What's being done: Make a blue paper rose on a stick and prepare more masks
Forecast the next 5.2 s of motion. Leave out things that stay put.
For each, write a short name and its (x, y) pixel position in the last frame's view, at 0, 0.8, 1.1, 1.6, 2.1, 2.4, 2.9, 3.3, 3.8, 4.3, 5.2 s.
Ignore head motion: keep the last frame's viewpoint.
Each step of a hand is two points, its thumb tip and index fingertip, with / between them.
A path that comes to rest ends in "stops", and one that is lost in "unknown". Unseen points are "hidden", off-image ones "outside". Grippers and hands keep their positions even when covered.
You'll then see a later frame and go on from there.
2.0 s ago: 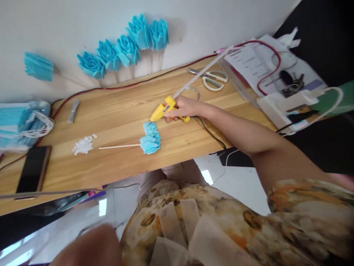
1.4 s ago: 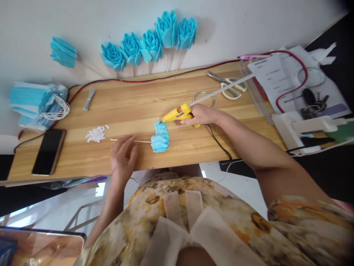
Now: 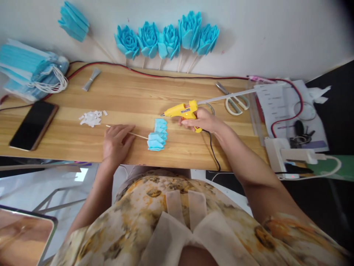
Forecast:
yellow hot glue gun: (185, 110) (185, 112) (184, 115) (185, 112) (187, 112) (186, 113) (186, 112) (186, 113) (189, 108) (182, 118) (186, 113)
left hand: (133, 133)/(135, 128) (133, 133)/(136, 130) (133, 133)/(136, 131) (134, 133)/(137, 135) stops

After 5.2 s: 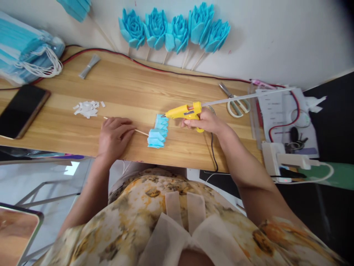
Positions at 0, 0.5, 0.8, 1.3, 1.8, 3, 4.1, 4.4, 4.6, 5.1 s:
yellow hot glue gun: (189, 111) (188, 115) (188, 115) (187, 116) (188, 115) (190, 107) (188, 91) (185, 94) (186, 96) (184, 99)
partly rolled blue rose on a stick: (157, 135) (157, 135) (157, 135) (157, 135) (157, 135) (155, 124) stops
left hand: (133, 128)/(136, 129) (133, 128)/(136, 130) (133, 128)/(136, 129) (133, 129)/(136, 129) (133, 128)/(136, 130) (130, 118)/(134, 121) stops
right hand: (183, 123)/(182, 125) (184, 128)/(184, 128) (184, 128)/(183, 128) (183, 128)/(183, 127) (183, 128)/(183, 127) (183, 117)/(181, 119) (181, 105)/(186, 107) (180, 110)/(180, 107) (182, 110)/(183, 111) (182, 112)/(186, 114)

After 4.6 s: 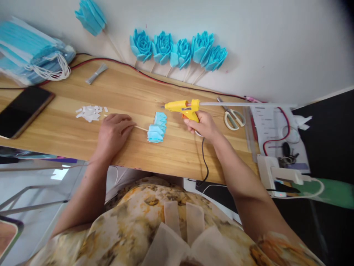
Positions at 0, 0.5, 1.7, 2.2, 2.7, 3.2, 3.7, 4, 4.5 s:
yellow hot glue gun: (186, 107) (184, 110) (183, 105) (181, 108) (180, 110) (177, 112) (182, 108) (180, 111) (180, 110)
right hand: (182, 120)/(183, 121) (182, 122)/(186, 124) (185, 117)/(188, 111) (183, 119)/(186, 112) (184, 119)/(185, 113) (181, 121)/(182, 114) (187, 117)/(187, 112) stops

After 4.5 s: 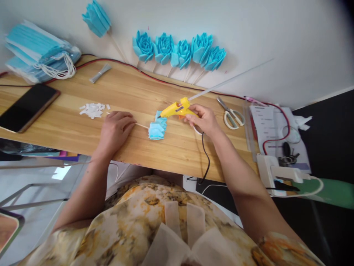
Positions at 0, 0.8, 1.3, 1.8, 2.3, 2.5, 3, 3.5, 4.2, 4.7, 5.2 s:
yellow hot glue gun: (180, 108) (183, 110) (186, 105) (183, 109) (185, 107) (186, 106) (183, 110) (187, 104) (189, 101) (187, 102) (184, 104)
right hand: (185, 116)/(185, 112) (188, 116)/(188, 113) (192, 112)/(191, 109) (188, 116)/(188, 112) (189, 113)/(189, 110) (191, 112)/(190, 110) (188, 115)/(189, 113) (192, 110)/(192, 108) (194, 107)/(195, 106) (192, 108)/(191, 106) (189, 110)/(189, 108)

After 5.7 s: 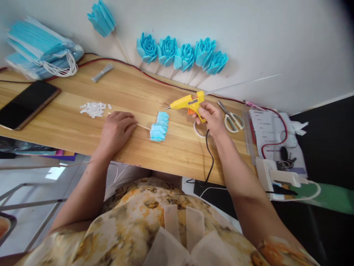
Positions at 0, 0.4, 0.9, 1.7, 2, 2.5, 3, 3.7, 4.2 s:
yellow hot glue gun: (191, 102) (185, 108) (190, 105) (189, 106) (188, 107) (186, 108) (187, 110) (188, 107) (185, 109)
right hand: (198, 109)/(196, 108) (189, 115)/(189, 112) (194, 112)/(192, 110) (193, 111)/(191, 111) (192, 113)/(190, 112) (189, 115)/(188, 113) (192, 115)/(188, 115) (192, 113)/(190, 112) (189, 115)/(188, 114)

